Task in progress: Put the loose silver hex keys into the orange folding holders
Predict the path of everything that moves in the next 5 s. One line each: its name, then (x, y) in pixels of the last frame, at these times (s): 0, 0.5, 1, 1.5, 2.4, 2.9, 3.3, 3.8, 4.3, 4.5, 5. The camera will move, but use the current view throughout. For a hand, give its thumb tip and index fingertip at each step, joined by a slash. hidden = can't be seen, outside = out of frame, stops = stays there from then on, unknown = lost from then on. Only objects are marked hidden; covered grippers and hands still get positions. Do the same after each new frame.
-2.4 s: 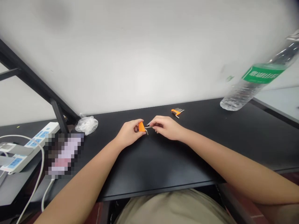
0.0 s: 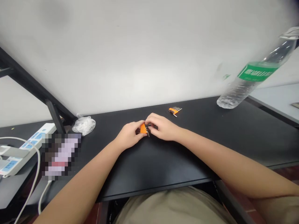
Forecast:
left hand: (146, 134)/(148, 126) (145, 133)/(146, 122) (144, 134)/(146, 122) (144, 133)/(146, 121) (146, 135)/(147, 124) (146, 134)/(147, 122) (144, 131)/(146, 120) (145, 132)/(146, 120) (145, 133)/(146, 121) (145, 133)/(146, 121) (148, 136)/(149, 128)
right hand: (152, 127)/(147, 127) (155, 126)/(156, 126) (158, 127)/(158, 128) (160, 129)/(160, 130) (156, 128)/(150, 131) (156, 126)/(154, 127) (161, 126)/(162, 129) (156, 125)/(155, 127) (156, 123)/(154, 126) (156, 123)/(153, 126) (151, 126)/(147, 128)

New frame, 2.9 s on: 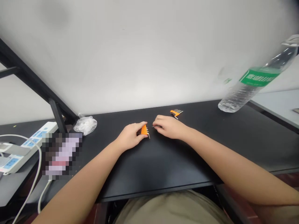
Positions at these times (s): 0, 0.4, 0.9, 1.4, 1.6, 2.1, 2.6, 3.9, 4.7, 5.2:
thin silver hex key: hidden hidden hidden hidden hidden hidden hidden (158, 129) (150, 126) (150, 126)
left hand: (147, 135)/(149, 123) (146, 133)/(147, 122) (146, 134)/(148, 121) (146, 134)/(148, 122) (146, 134)/(148, 122) (149, 137)/(151, 129) (149, 136)/(149, 125) (147, 133)/(150, 126) (148, 137)/(148, 125) (148, 137)/(148, 125)
right hand: (157, 128)/(155, 129) (162, 128)/(164, 131) (157, 127)/(156, 129) (158, 124)/(155, 128) (157, 125)/(154, 128) (152, 127)/(148, 129) (152, 126)/(149, 126) (164, 131)/(164, 133) (158, 127)/(152, 129) (158, 128)/(152, 129)

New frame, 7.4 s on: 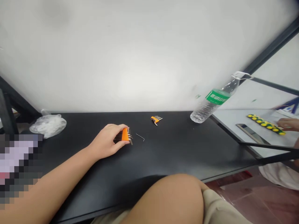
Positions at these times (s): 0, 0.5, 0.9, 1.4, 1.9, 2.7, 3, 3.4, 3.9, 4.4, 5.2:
orange hex key holder: (125, 134) (124, 135) (125, 136) (126, 138) (125, 139) (127, 142) (129, 144) (128, 142) (123, 137) (124, 132) (120, 129)
orange hex key holder: (155, 119) (155, 119) (155, 119) (155, 119) (155, 119) (155, 119) (155, 119) (150, 123) (143, 129) (134, 135) (130, 140)
tiny silver hex key: (141, 137) (141, 137) (138, 136) (135, 135) (131, 134) (132, 137) (130, 138) hidden hidden hidden hidden

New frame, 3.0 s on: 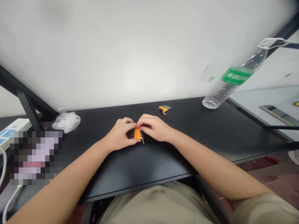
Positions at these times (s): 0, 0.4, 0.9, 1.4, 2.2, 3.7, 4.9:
orange hex key holder: (137, 134) (137, 133) (131, 128) (132, 123) (129, 116) stops
orange hex key holder: (163, 109) (158, 113) (150, 119) (142, 125) (139, 130) (135, 133) (134, 130)
bunch of silver hex keys: hidden hidden hidden (147, 129) (143, 135) (148, 127) (144, 122)
left hand: (139, 141)/(140, 129) (139, 140)/(142, 126) (133, 133)/(137, 121) (139, 137)/(140, 119) (139, 135)/(138, 132) (138, 136)/(129, 136) (136, 136)/(132, 134)
right hand: (142, 128)/(139, 130) (151, 115)/(152, 115) (155, 115)/(157, 115) (139, 120)/(145, 126) (136, 122)/(140, 130) (146, 114)/(154, 122) (160, 129)/(159, 129)

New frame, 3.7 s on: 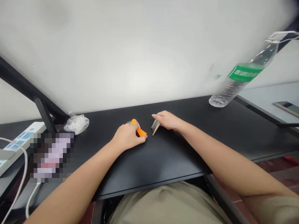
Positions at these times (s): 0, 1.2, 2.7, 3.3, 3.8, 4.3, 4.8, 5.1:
bunch of silver hex keys: (156, 126) (152, 121) stops
large silver hex key: hidden (159, 131) (150, 129) (149, 130) (150, 130) (150, 131) (148, 135) (146, 136)
right hand: (151, 115)/(160, 122) (167, 129)/(165, 129) (159, 127)/(156, 127) (158, 128)/(154, 130) (159, 127)/(155, 127) (158, 127)/(154, 129) (154, 134)/(151, 136) (152, 137)/(148, 136)

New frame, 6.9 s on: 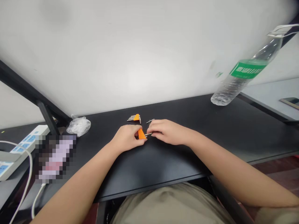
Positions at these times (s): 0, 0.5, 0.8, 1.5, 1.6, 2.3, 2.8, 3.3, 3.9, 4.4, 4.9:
silver hex key: hidden hidden hidden (155, 125) (155, 125) (148, 129) (148, 129) (148, 129) (145, 131) hidden hidden
left hand: (144, 139)/(139, 137) (145, 137)/(146, 127) (147, 137)/(146, 125) (142, 135)/(144, 125) (142, 135)/(143, 125) (144, 135)/(145, 125) (144, 135)/(145, 125) (144, 137)/(146, 126) (145, 136)/(146, 128) (144, 136)/(145, 125) (144, 136)/(145, 125)
right hand: (154, 134)/(149, 137) (150, 135)/(148, 135) (148, 134)/(147, 130) (157, 123)/(154, 124) (160, 125)/(156, 126) (156, 130)/(154, 132) (155, 129)/(153, 131) (155, 130)/(153, 132) (150, 133)/(147, 132) (158, 127)/(153, 128) (160, 128)/(157, 129)

